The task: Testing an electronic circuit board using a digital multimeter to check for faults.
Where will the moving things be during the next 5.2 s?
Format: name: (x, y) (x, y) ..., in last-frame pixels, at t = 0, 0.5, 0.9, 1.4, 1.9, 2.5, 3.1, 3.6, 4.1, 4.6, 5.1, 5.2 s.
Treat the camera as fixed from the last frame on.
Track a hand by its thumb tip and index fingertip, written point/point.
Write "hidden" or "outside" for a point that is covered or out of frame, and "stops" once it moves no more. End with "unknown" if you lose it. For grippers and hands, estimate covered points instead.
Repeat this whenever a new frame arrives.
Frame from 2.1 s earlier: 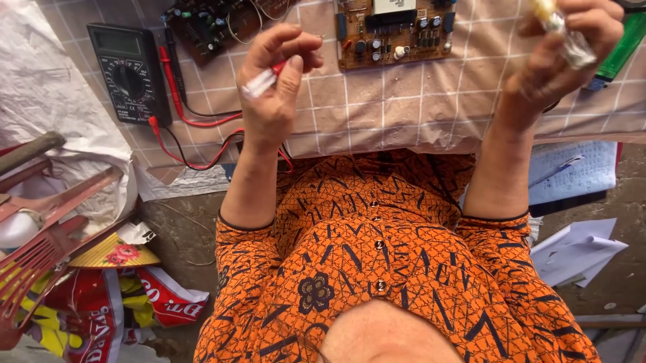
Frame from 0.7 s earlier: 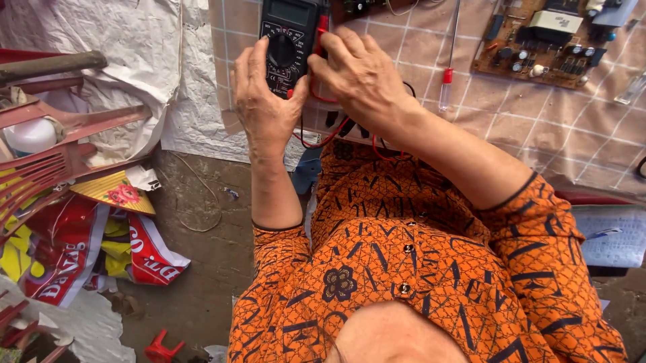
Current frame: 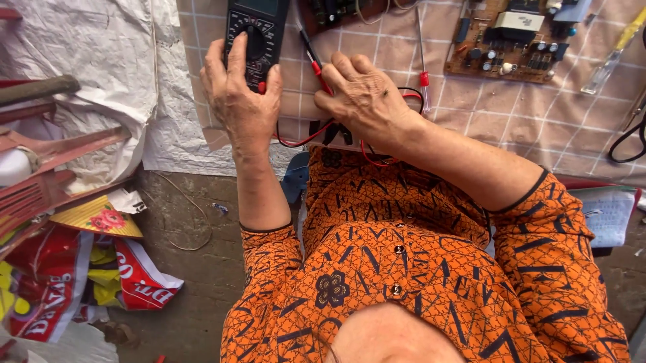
dark brown circuit board with wire loop: (348, 10) (348, 10) outside outside (454, 20) outside outside outside outside outside (545, 2) (545, 2)
black digital multimeter: (254, 38) (231, 29) stops
red multimeter probe: (318, 73) (342, 90) stops
black multimeter probe: (309, 48) (323, 64) stops
left hand: (273, 67)/(243, 35) (336, 33)/outside (314, 20)/outside (317, 10)/outside outside (559, 7)/outside (561, 70)/outside (550, 33)/outside (537, 6)/(491, 45) outside outside outside
right hand: (344, 97)/(330, 93) outside/(423, 10) (425, 4)/outside outside (548, 28)/outside outside (625, 24)/outside (574, 39)/outside (563, 54)/(574, 2) (570, 55)/(569, 3) (561, 59)/(567, 5) (562, 58)/(563, 7)

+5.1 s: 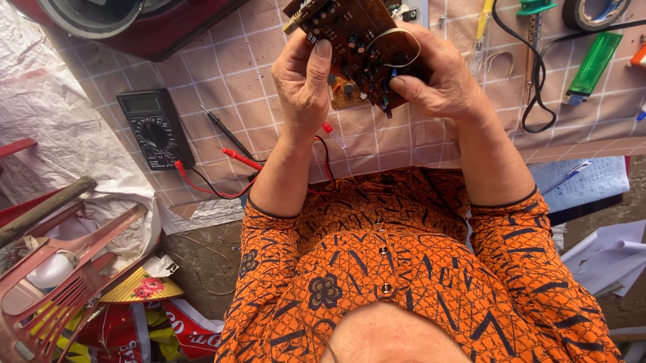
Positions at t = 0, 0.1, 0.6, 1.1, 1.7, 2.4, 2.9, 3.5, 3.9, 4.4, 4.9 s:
dark brown circuit board with wire loop: (358, 42) (359, 42) (363, 42) (361, 40) (361, 36) (362, 34) (356, 40) (353, 43) (363, 44) (351, 43) (344, 51)
left hand: (325, 46)/(328, 18) (326, 46)/(329, 18) (318, 46)/(337, 35) (330, 49)/(335, 24) (330, 54)/(340, 29) (338, 67)/(334, 14) (331, 44)/(333, 22) (328, 45)/(320, 12) (335, 62)/(321, 15) (337, 66)/(322, 30) (326, 74)/(311, 40)
right hand: (396, 81)/(386, 32) (397, 80)/(386, 34) (401, 78)/(392, 31) (398, 77)/(389, 32) (404, 65)/(396, 14) (404, 68)/(400, 16) (393, 76)/(389, 25) (390, 83)/(383, 31) (400, 72)/(393, 19) (393, 83)/(387, 30) (389, 83)/(380, 32)

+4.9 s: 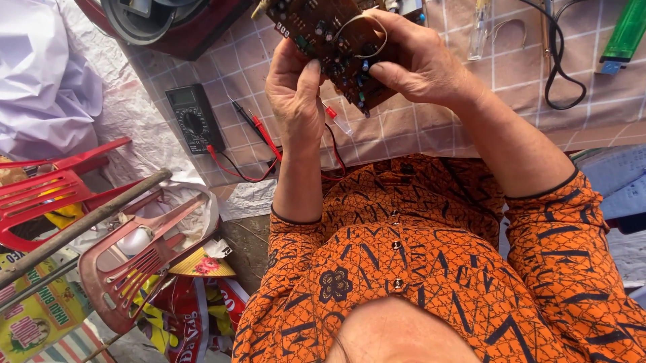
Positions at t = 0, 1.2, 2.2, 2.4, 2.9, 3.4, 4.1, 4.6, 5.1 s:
dark brown circuit board with wire loop: (330, 38) (335, 44) (322, 46) (323, 50) (333, 47) (334, 51) (349, 52) (352, 53) (359, 49)
left hand: (315, 61)/(301, 31) (323, 72)/(283, 39) (343, 72)/(277, 37) (348, 76)/(278, 47) (359, 83)/(288, 58) (351, 79)/(290, 50) (359, 82)/(304, 45) (362, 81)/(307, 46) (364, 81)/(316, 41)
right hand: (373, 65)/(363, 17) (371, 70)/(360, 22) (367, 81)/(356, 32) (366, 82)/(354, 48) (365, 74)/(361, 51) (360, 85)/(360, 58) (367, 69)/(371, 62) (378, 72)/(365, 55) (372, 74)/(360, 49)

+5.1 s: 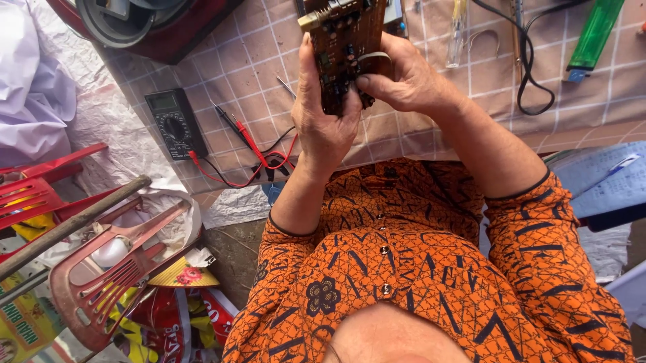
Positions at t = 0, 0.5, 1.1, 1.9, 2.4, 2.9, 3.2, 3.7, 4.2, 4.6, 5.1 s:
dark brown circuit board with wire loop: (345, 54) (334, 43) (330, 56) (317, 59) (323, 69) stops
left hand: (350, 85)/(303, 46) (342, 84)/(289, 22) (336, 124)/(325, 80) (323, 99)/(323, 82) (309, 103)/(320, 78) (318, 103)/(321, 84) (309, 95)/(316, 79) (318, 95)/(316, 73) (309, 101)/(317, 75) (333, 107)/(316, 73) (326, 109)/(314, 74)
right hand: (358, 79)/(345, 54) (367, 74)/(339, 33) (365, 107)/(340, 57) (354, 107)/(343, 68) (358, 108)/(347, 62) (353, 110)/(343, 68) (354, 110)/(348, 66) (352, 112)/(346, 68) (359, 107)/(347, 61) stops

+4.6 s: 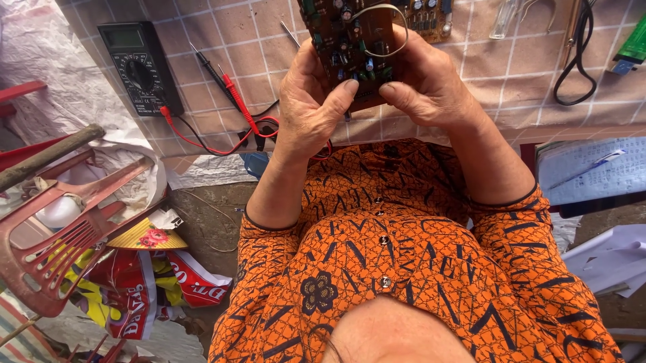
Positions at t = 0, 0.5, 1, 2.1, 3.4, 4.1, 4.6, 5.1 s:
dark brown circuit board with wire loop: (351, 30) (348, 34) (342, 35) (348, 38) (348, 39) (358, 43) (345, 48) (328, 48)
left hand: (355, 82)/(338, 34) (344, 82)/(334, 35) (346, 78)/(328, 29) (360, 82)/(316, 19) (357, 69)/(328, 24) (370, 82)/(331, 30) (360, 74)/(314, 22) (329, 65)/(300, 19)
right hand: (385, 86)/(379, 22) (386, 88)/(378, 23) (378, 93)/(369, 35) (385, 87)/(374, 26) (380, 91)/(371, 31) (393, 73)/(371, 35) (389, 82)/(368, 29) (392, 82)/(360, 65)

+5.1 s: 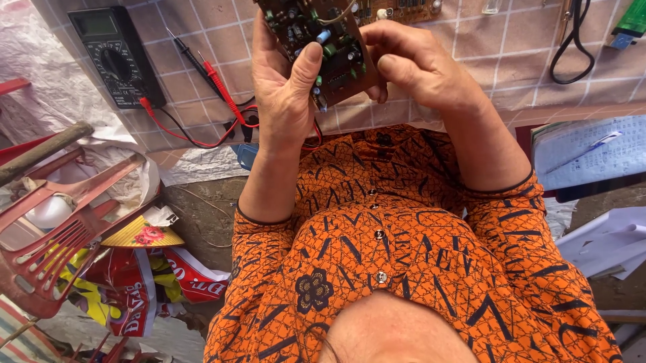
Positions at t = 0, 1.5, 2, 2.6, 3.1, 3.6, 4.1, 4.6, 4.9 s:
dark brown circuit board with wire loop: (313, 28) (318, 29) (325, 30) (366, 15) (366, 13) (361, 13) (355, 13) (348, 11) (342, 14)
left hand: (314, 47)/outside (339, 57)/(282, 7) (342, 55)/(283, 2) (340, 88)/(338, 42) (342, 89)/(340, 47) (343, 80)/(334, 50) (330, 69)/(335, 55) (334, 66)/(336, 62) (304, 58)/(322, 26)
right hand: (381, 63)/(348, 46) (368, 76)/(352, 53) (377, 66)/(358, 57) (390, 55)/(380, 31) (389, 55)/(375, 22) (381, 61)/(374, 34) (378, 66)/(372, 38) (367, 68)/(364, 42) (364, 72)/(358, 54)

